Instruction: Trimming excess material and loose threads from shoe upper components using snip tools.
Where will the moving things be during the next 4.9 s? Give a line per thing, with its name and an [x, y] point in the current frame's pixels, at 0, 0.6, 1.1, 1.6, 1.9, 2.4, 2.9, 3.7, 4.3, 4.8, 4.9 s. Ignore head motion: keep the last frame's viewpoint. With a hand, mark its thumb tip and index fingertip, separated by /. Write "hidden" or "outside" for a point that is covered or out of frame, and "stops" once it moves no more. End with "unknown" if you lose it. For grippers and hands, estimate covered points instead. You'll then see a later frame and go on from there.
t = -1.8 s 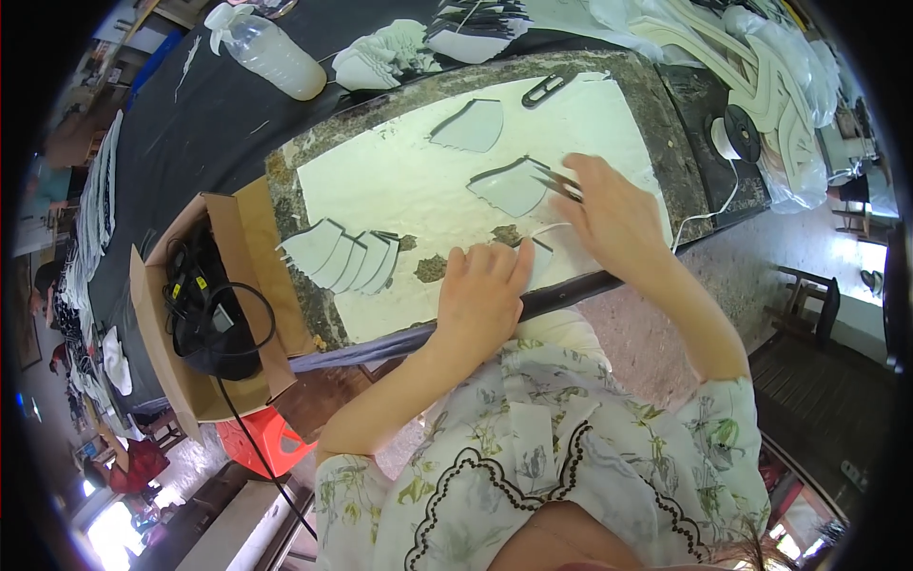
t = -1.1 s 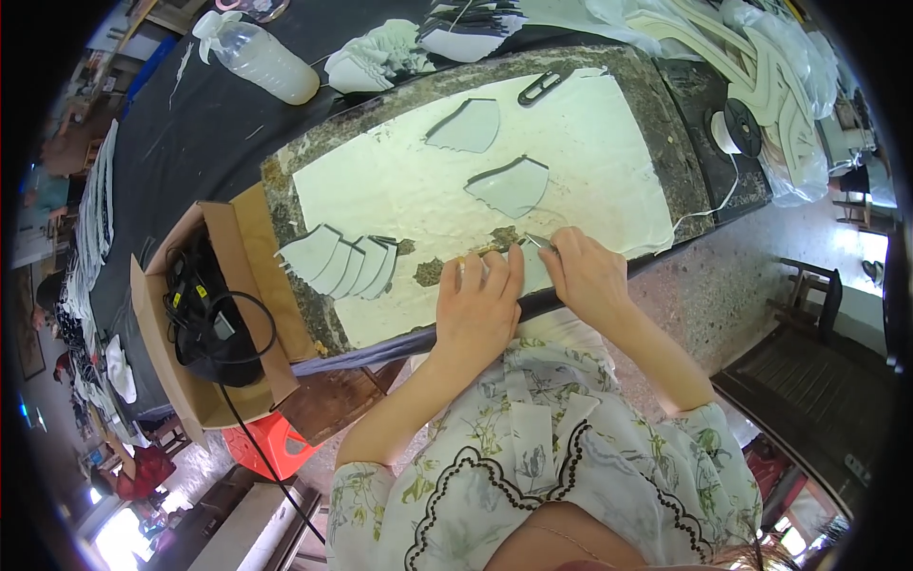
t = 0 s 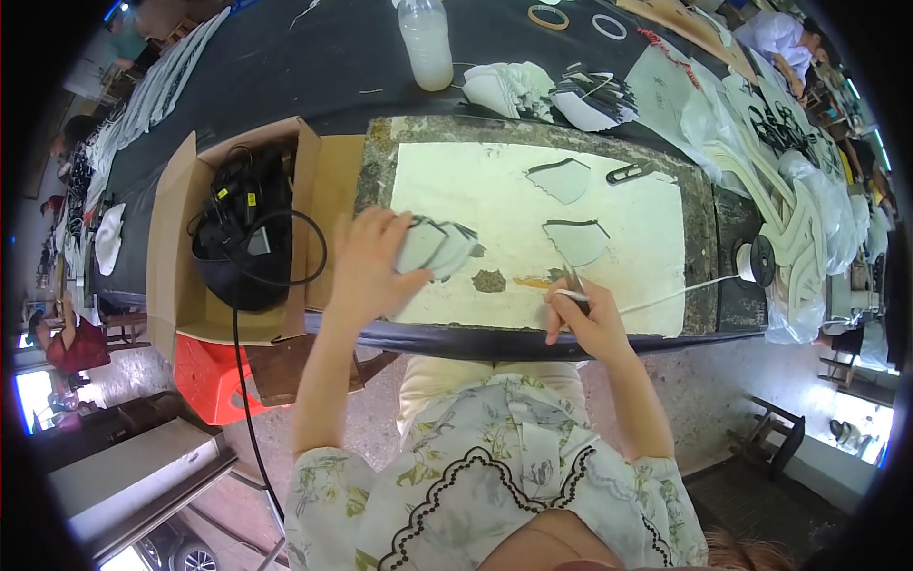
black thread snips: [575, 291] [628, 259] [593, 263] [565, 262] [570, 258] [583, 266] [579, 271] [580, 275] [579, 282] [594, 283] [596, 281]
gray shoe piece with black edge: [415, 247] [452, 259] stops
gray shoe piece with black edge: [578, 241] [575, 242] [570, 297] [556, 296] [560, 296] [565, 301] [567, 304] [565, 307] [572, 312] [583, 312] [584, 312]
thin white tape: [659, 300] [701, 282] [701, 284] [698, 282] [703, 279] [704, 281] [704, 280] [703, 279] [706, 280] [697, 283] [698, 282]
left hand: [420, 275]/[404, 213] [553, 306]/[562, 253] [551, 347]/[559, 313] [541, 338]/[547, 306] [543, 327]/[545, 294] [547, 315]/[549, 281] [550, 313]/[553, 280] [547, 321]/[550, 286] [551, 318]/[559, 285] [554, 320]/[578, 290] [554, 321]/[581, 291]
right hand: [556, 294]/[552, 298] [605, 264]/[603, 273] [580, 272]/[584, 281] [562, 281]/[567, 290] [565, 276]/[571, 288] [582, 279]/[585, 287] [583, 287]/[585, 292] [582, 287]/[586, 292] [587, 295]/[588, 300] [598, 295]/[603, 301] [598, 295]/[603, 301]

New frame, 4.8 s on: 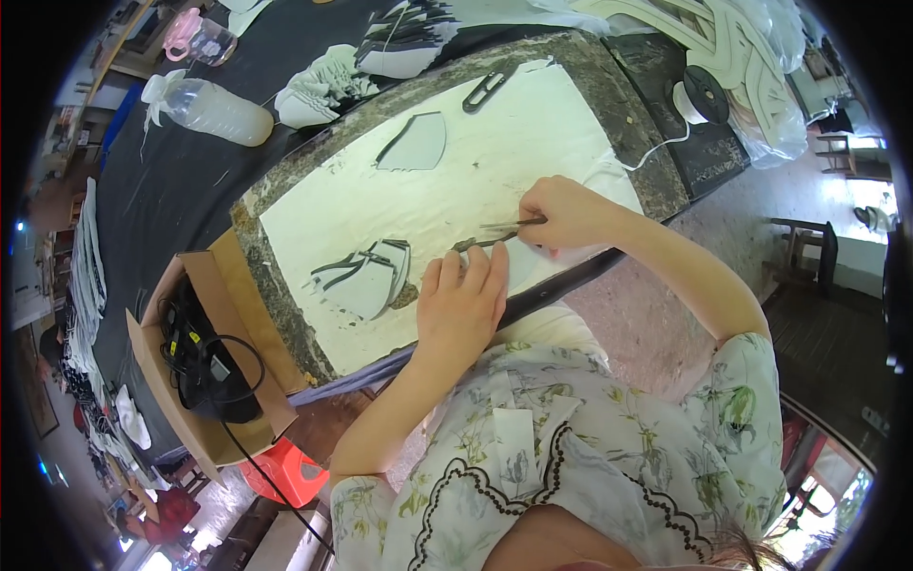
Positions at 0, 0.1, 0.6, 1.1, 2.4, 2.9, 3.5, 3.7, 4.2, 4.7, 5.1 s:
black thread snips: [521, 223] [522, 220] [516, 220] [554, 246] [539, 239] [537, 240] [559, 194] [536, 188] [506, 205] [529, 222] [470, 275]
gray shoe piece with black edge: [521, 263] [522, 263] [529, 265] [526, 259] [523, 260] [523, 263] [522, 295] [360, 278] [347, 282] [336, 286] [336, 286]
gray shoe piece with black edge: [414, 143] [414, 143] [414, 143] [414, 143] [414, 143] [414, 143] [414, 143] [414, 143] [419, 142] [467, 277] [462, 309]
thin white tape: [635, 167] [636, 165] [636, 164] [632, 219] [620, 202] [621, 203] [655, 195] [655, 195] [669, 232] [661, 201] [654, 200]
left hand: [496, 287]/[501, 246] [496, 287]/[504, 245] [502, 289]/[517, 237] [502, 295]/[509, 241] [502, 295]/[509, 242] [502, 295]/[509, 242] [513, 301]/[515, 266] [371, 297]/[345, 265] [431, 168]/[412, 140] [466, 308]/[464, 273] [427, 277]/[432, 261]
right hand: [531, 234]/[542, 236] [531, 234]/[542, 235] [526, 230]/[535, 221] [552, 259]/[571, 247] [536, 248]/[555, 241] [533, 249]/[552, 236] [563, 206]/[560, 179] [549, 192]/[545, 177] [511, 218]/[501, 204] [537, 228]/[535, 210] [456, 293]/[454, 299]

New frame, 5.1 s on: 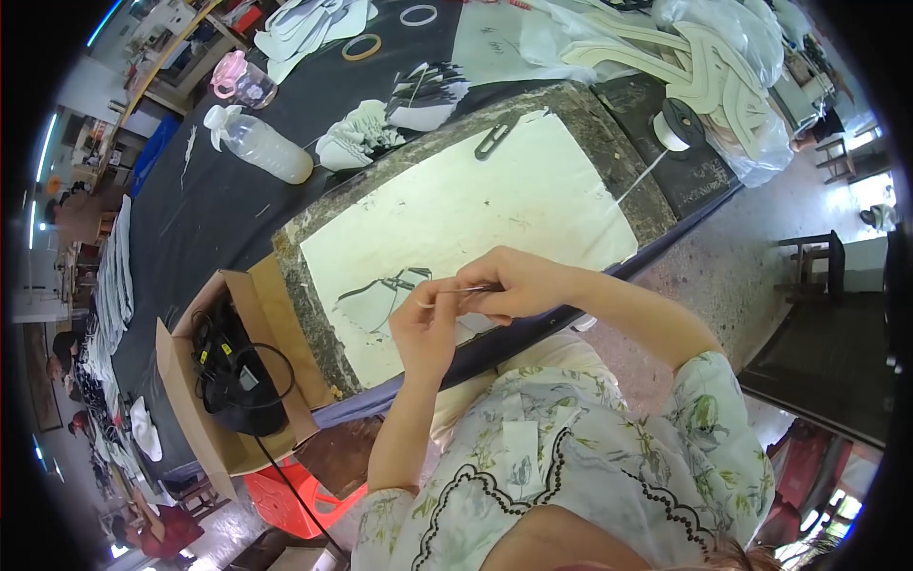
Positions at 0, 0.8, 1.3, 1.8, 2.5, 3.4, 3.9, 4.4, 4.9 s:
black thread snips: [482, 288] [494, 258] [489, 265] [491, 264] [490, 265] [525, 262] [527, 266] [532, 261] [570, 268]
gray shoe piece with black edge: [475, 318] [508, 304] [504, 306] [499, 304] [499, 305] [516, 299] [523, 299] [532, 295] [532, 292]
thin white tape: [618, 203] [618, 211] [596, 216] [597, 213] [598, 212] [637, 214] [638, 217] [639, 220] [628, 225]
left hand: [446, 293]/[450, 281] [513, 343]/[505, 312] [509, 344]/[504, 315] [501, 328]/[489, 305] [501, 329]/[487, 305] [500, 318]/[486, 286] [508, 319]/[509, 286] [503, 328]/[523, 280] [512, 328]/[522, 277]
right hand: [470, 304]/[468, 309] [484, 285]/[492, 287] [490, 284]/[502, 290] [495, 282]/[503, 289] [494, 283]/[502, 289] [530, 275]/[546, 285] [534, 275]/[546, 283] [537, 267]/[547, 265] [566, 280]/[584, 268]

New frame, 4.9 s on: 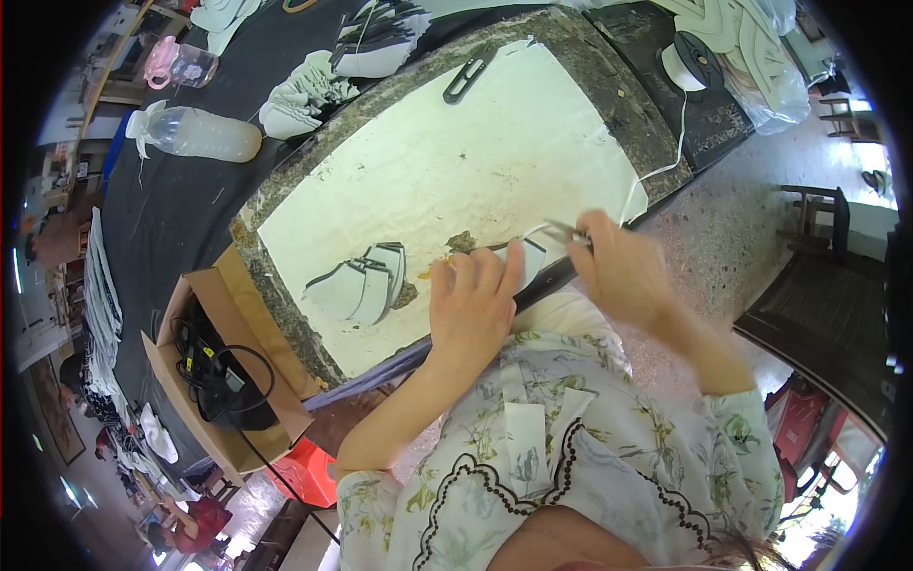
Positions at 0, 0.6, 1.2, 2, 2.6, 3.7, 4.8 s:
black thread snips: [571, 233] [539, 244] [541, 221] [555, 211] [489, 251] [491, 201] [503, 207]
gray shoe piece with black edge: [526, 261] [525, 264] [340, 311] [332, 296] stops
gray shoe piece with black edge: hidden hidden hidden [279, 122] [473, 235] [501, 256] [498, 253]
thin white tape: [639, 181] [640, 209] [640, 153] [650, 155] [623, 155] [619, 181] [632, 178]
left hand: [505, 299]/[514, 244] [497, 297]/[509, 244] [356, 313]/[334, 282] [287, 147]/[283, 138] [471, 293]/[460, 273] [518, 303]/[500, 262] [484, 275]/[464, 240]
right hand: [566, 248]/[586, 232] [540, 256]/[560, 252] [552, 233]/[552, 222] [545, 215]/[551, 225] [475, 279]/[488, 284] [477, 229]/[488, 235] [505, 224]/[523, 233]

